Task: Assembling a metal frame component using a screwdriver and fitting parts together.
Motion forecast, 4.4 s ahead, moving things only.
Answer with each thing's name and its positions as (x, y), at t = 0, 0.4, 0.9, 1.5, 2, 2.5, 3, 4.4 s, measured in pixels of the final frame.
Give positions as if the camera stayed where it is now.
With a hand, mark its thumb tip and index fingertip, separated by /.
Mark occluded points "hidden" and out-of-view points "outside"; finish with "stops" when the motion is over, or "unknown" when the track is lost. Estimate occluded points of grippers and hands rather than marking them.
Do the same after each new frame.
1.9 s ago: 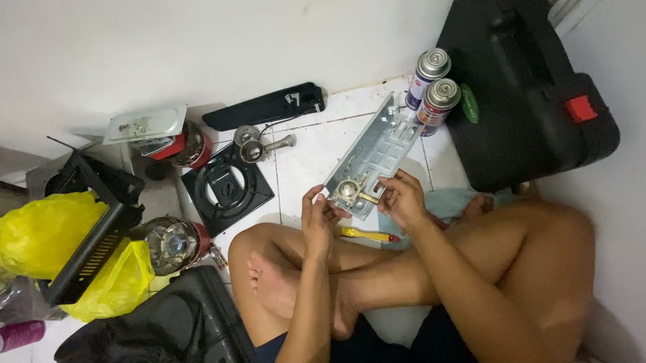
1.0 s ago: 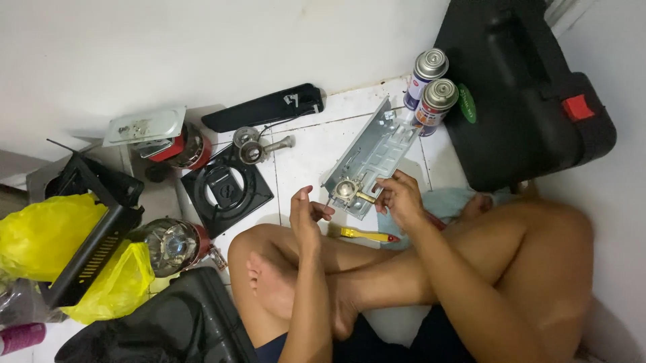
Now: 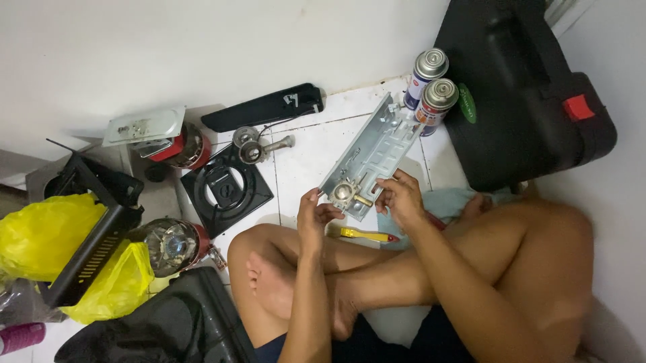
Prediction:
left hand: (310, 196)/(319, 189) (324, 201)/(318, 187) (305, 195)/(312, 191) (313, 194)/(327, 194) (330, 202)/(324, 183) (286, 202)/(288, 195) (318, 198)/(323, 189) (334, 203)/(322, 185)

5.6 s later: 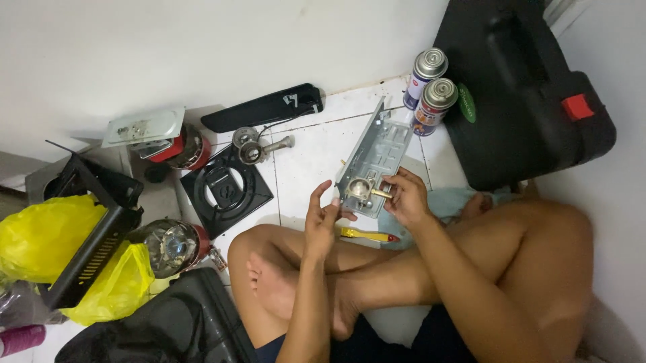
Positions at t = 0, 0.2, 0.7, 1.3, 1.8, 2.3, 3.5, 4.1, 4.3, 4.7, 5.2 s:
left hand: (333, 201)/(327, 182) (305, 195)/(321, 188) (315, 191)/(325, 186) (332, 201)/(314, 181) (283, 201)/(279, 192) (320, 201)/(315, 182) (322, 200)/(320, 182) (240, 229)/(237, 206) (270, 201)/(265, 195) (315, 196)/(327, 184) (321, 198)/(322, 186)

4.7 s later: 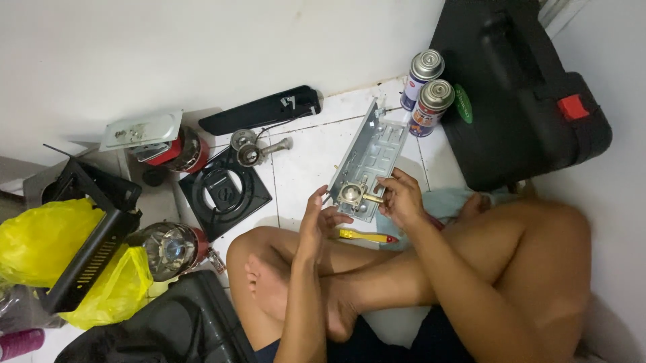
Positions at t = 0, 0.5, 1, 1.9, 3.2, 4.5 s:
left hand: (313, 198)/(325, 186) (319, 200)/(320, 188) (309, 197)/(317, 189) (324, 203)/(322, 184) (330, 206)/(324, 186) (319, 199)/(327, 189)

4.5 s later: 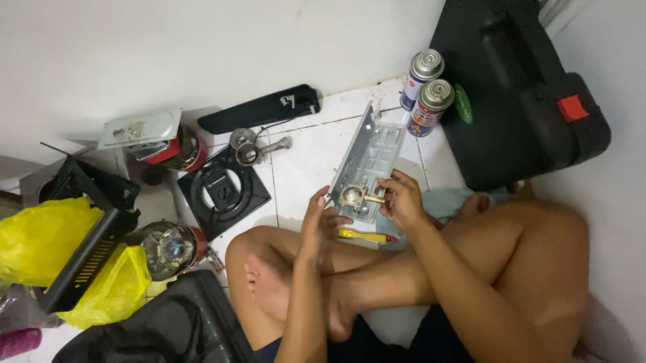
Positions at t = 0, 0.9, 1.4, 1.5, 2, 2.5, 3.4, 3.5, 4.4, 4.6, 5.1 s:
left hand: (318, 198)/(327, 188) (247, 233)/(250, 205) (322, 201)/(332, 189) (329, 204)/(333, 188) (312, 194)/(325, 198) (289, 200)/(292, 186) (339, 211)/(326, 183) (339, 211)/(329, 185) (274, 205)/(287, 196) (319, 197)/(329, 190) (338, 210)/(326, 182)

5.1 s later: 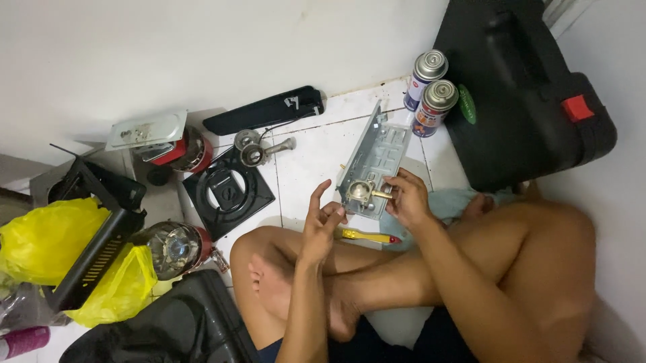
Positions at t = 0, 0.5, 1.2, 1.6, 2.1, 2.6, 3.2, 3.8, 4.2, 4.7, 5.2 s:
left hand: (340, 210)/(328, 182) (278, 207)/(280, 192) (325, 203)/(336, 191) (329, 204)/(334, 190) (298, 197)/(310, 188) (342, 210)/(332, 184) (275, 205)/(281, 192) (331, 205)/(338, 186) (321, 198)/(334, 194) (319, 197)/(329, 189) (336, 210)/(335, 186)

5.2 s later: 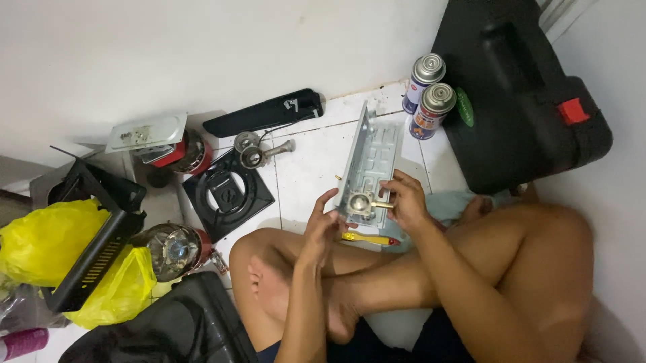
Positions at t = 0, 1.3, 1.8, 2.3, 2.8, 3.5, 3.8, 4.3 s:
left hand: (335, 211)/(335, 188) (300, 209)/(316, 188) (299, 205)/(314, 189) (320, 201)/(332, 199) (325, 204)/(333, 190) (337, 214)/(336, 190) (348, 218)/(337, 188) (306, 200)/(326, 189)

